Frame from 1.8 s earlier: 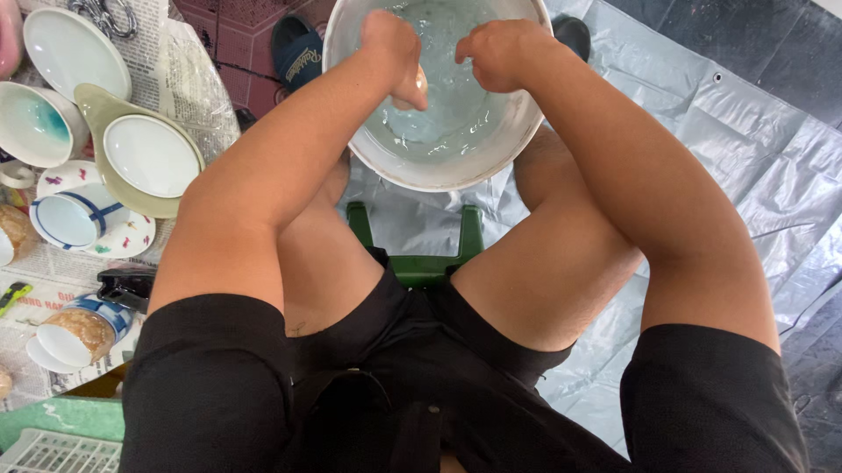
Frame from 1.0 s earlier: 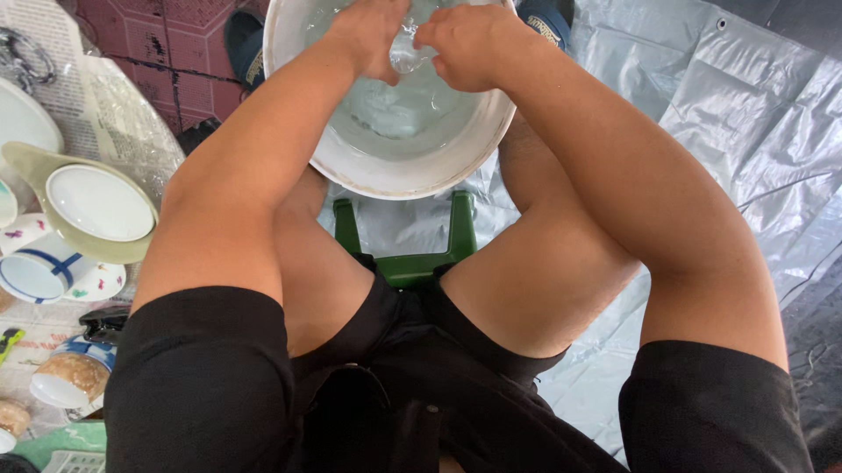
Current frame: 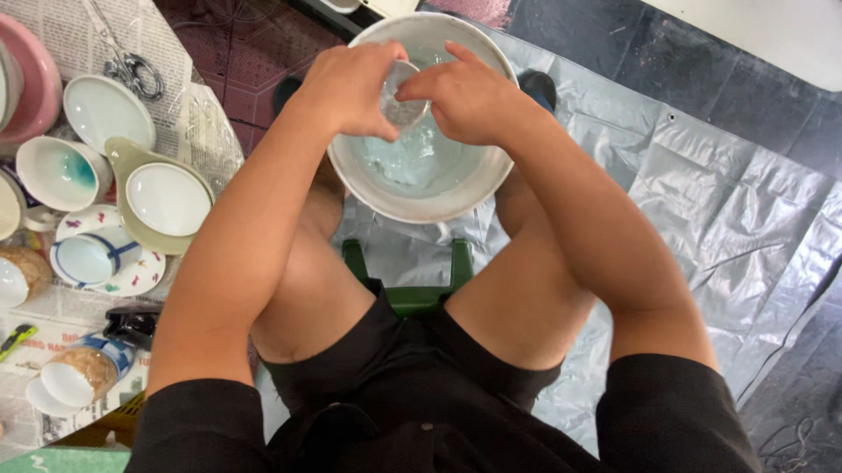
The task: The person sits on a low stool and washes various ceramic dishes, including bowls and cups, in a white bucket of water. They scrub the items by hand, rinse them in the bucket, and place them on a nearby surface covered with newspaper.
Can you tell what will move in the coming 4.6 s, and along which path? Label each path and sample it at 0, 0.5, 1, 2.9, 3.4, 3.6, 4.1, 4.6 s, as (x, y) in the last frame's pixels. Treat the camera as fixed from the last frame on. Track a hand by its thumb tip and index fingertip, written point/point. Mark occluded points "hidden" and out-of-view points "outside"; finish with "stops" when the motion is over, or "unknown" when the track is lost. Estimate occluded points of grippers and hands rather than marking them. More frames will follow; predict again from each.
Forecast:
tan patterned ceramic cup: (403, 95) (421, 72) (413, 85) (435, 72) (429, 76) (409, 95) (370, 94) (312, 93)
left hand: (391, 135)/(399, 57) (400, 127)/(410, 50) (404, 134)/(408, 55) (435, 103)/(423, 60) (422, 110)/(417, 69) (396, 118)/(400, 74) (388, 120)/(377, 90) (339, 133)/(285, 79)
right hand: (447, 108)/(404, 103) (445, 122)/(412, 121) (460, 124)/(421, 129) (474, 98)/(447, 83) (481, 97)/(441, 82) (488, 89)/(448, 78) (471, 101)/(439, 89) (391, 118)/(357, 97)

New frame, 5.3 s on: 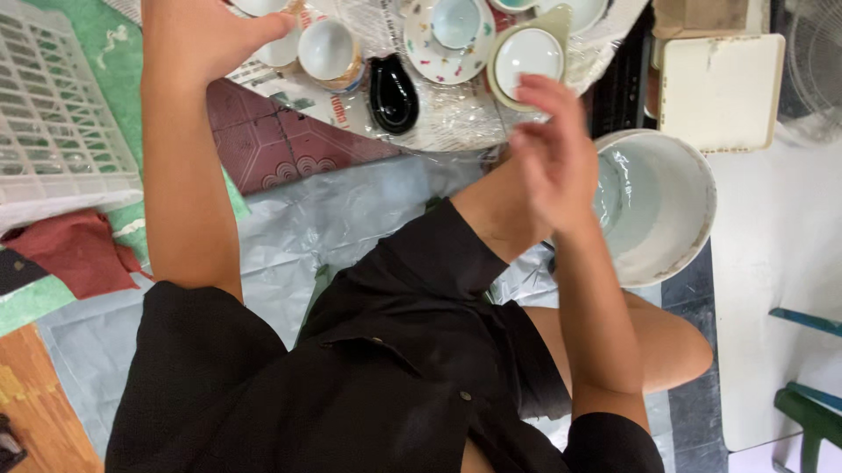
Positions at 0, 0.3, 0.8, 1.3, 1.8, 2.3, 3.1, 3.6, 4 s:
tan patterned ceramic cup: (404, 52) (232, 15) (263, 14) (517, 38) (796, 196) (787, 178) (745, 84) (234, 56) (246, 44)
right hand: (520, 138)/(523, 101) (389, 178)/(368, 144) (364, 200)/(339, 170) (580, 133)/(561, 75) (778, 186)/(759, 179) (724, 169)/(763, 164) (768, 161)/(811, 133) (436, 208)/(449, 155) (324, 275)/(306, 231)

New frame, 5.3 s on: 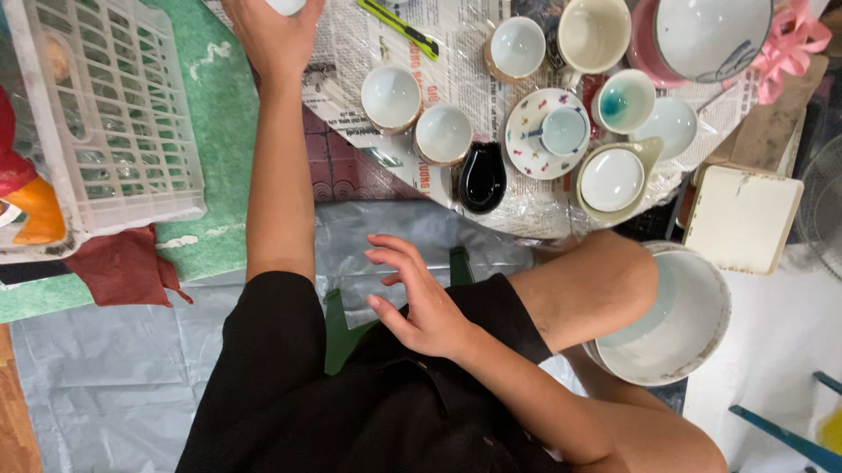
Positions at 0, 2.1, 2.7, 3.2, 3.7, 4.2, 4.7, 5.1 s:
small white dish with blue outside: hidden (652, 311) (726, 336) (717, 326) (702, 325) (702, 311) (659, 312) (698, 315)
left hand: outside (768, 331)/(782, 326) (725, 341)/(715, 314) (721, 331)/(720, 306) (710, 328)/(715, 306) (670, 304)/(696, 293) (671, 302)/(684, 280) (708, 321)/(698, 296)
right hand: (371, 302)/(369, 254) (665, 306)/(667, 298) (750, 334)/(735, 330) (735, 323)/(721, 320) (715, 320)/(706, 319) (699, 320)/(705, 306) (669, 311)/(662, 302) (722, 309)/(703, 309)

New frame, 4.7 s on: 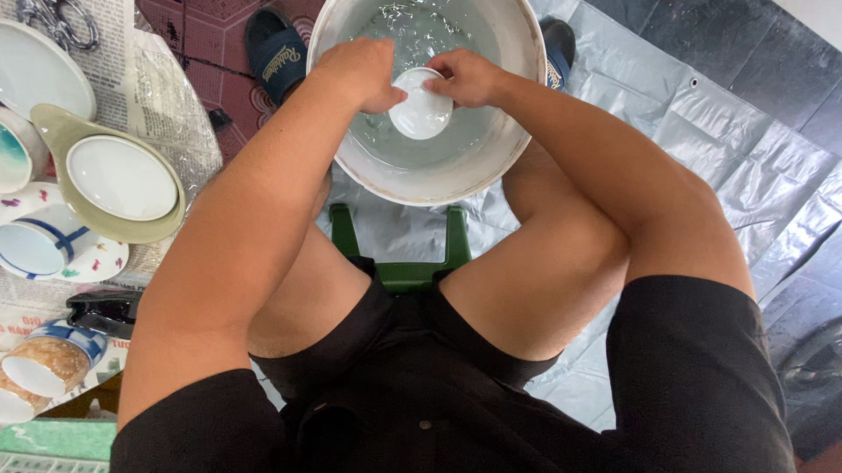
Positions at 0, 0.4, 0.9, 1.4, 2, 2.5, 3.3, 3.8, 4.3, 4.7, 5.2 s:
small white dish with blue outside: (420, 104) (416, 80) (422, 70) (417, 61) (421, 63) (409, 87) (407, 56) (407, 69) (420, 66) (406, 88) (415, 77)
left hand: (397, 101)/(379, 65) (417, 81)/(392, 70) (414, 71)/(397, 41) (409, 56)/(392, 30) (387, 107)/(386, 57) (402, 103)/(379, 42) (396, 66)/(398, 14) (383, 81)/(390, 30) (384, 105)/(392, 51) (385, 109)/(371, 45) (397, 88)/(394, 38)
right hand: (426, 85)/(422, 79) (414, 46)/(420, 58) (422, 36)/(419, 43) (420, 32)/(427, 30) (434, 60)/(429, 50) (415, 72)/(411, 62) (426, 58)/(410, 25) (413, 69)/(420, 41) (431, 56)/(426, 41) (413, 67)/(411, 59) (430, 67)/(419, 51)

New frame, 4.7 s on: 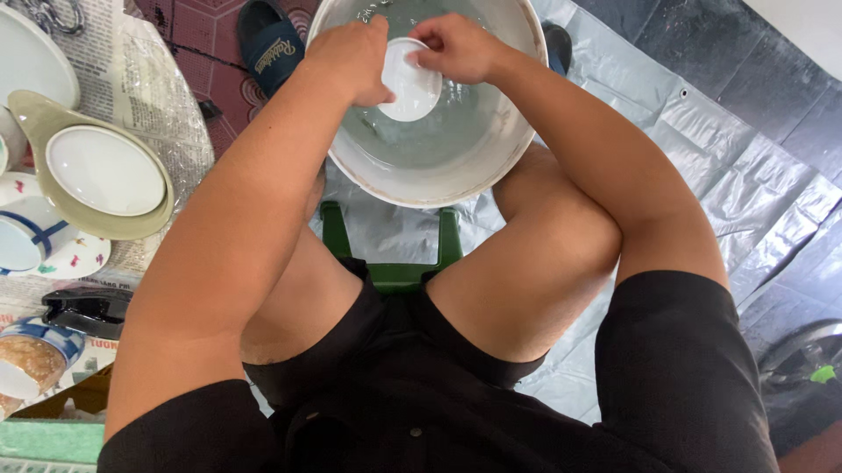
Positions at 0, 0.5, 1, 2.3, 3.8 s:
small white dish with blue outside: (408, 80) (417, 69) (418, 48) (417, 75) (413, 35)
left hand: (385, 101)/(373, 34) (399, 80)/(397, 28) (414, 72)/(414, 8) (392, 96)/(375, 46) (376, 93)/(372, 20)
right hand: (416, 60)/(413, 51) (433, 59)/(423, 43) (432, 50)/(421, 25) (426, 55)/(418, 45) (427, 23)/(416, 18)

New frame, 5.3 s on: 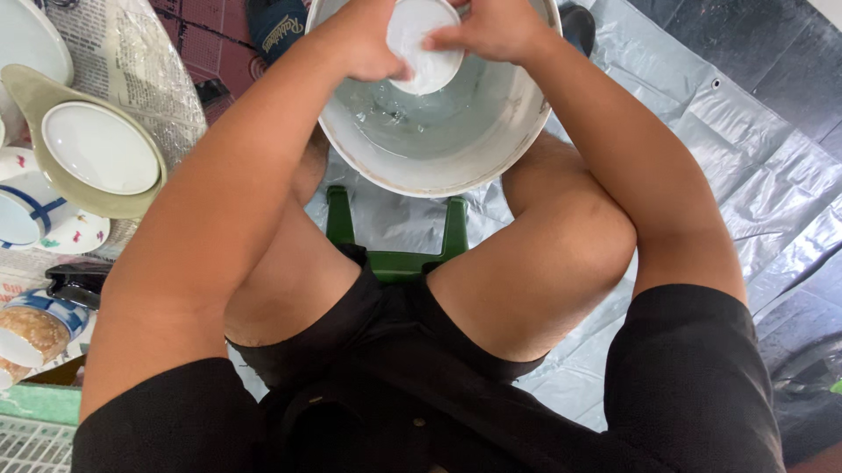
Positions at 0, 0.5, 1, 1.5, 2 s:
small white dish with blue outside: (424, 45) (430, 36) (447, 63) (428, 45) (434, 46)
left hand: (410, 67)/(406, 12) (393, 79)/(400, 27) (393, 94)/(389, 48) (426, 50)/(405, 24) (429, 40)/(412, 5)
right hand: (429, 37)/(439, 14) (442, 25)/(443, 19) (448, 40)/(445, 25) (429, 18)/(436, 6) (440, 6)/(450, 10)

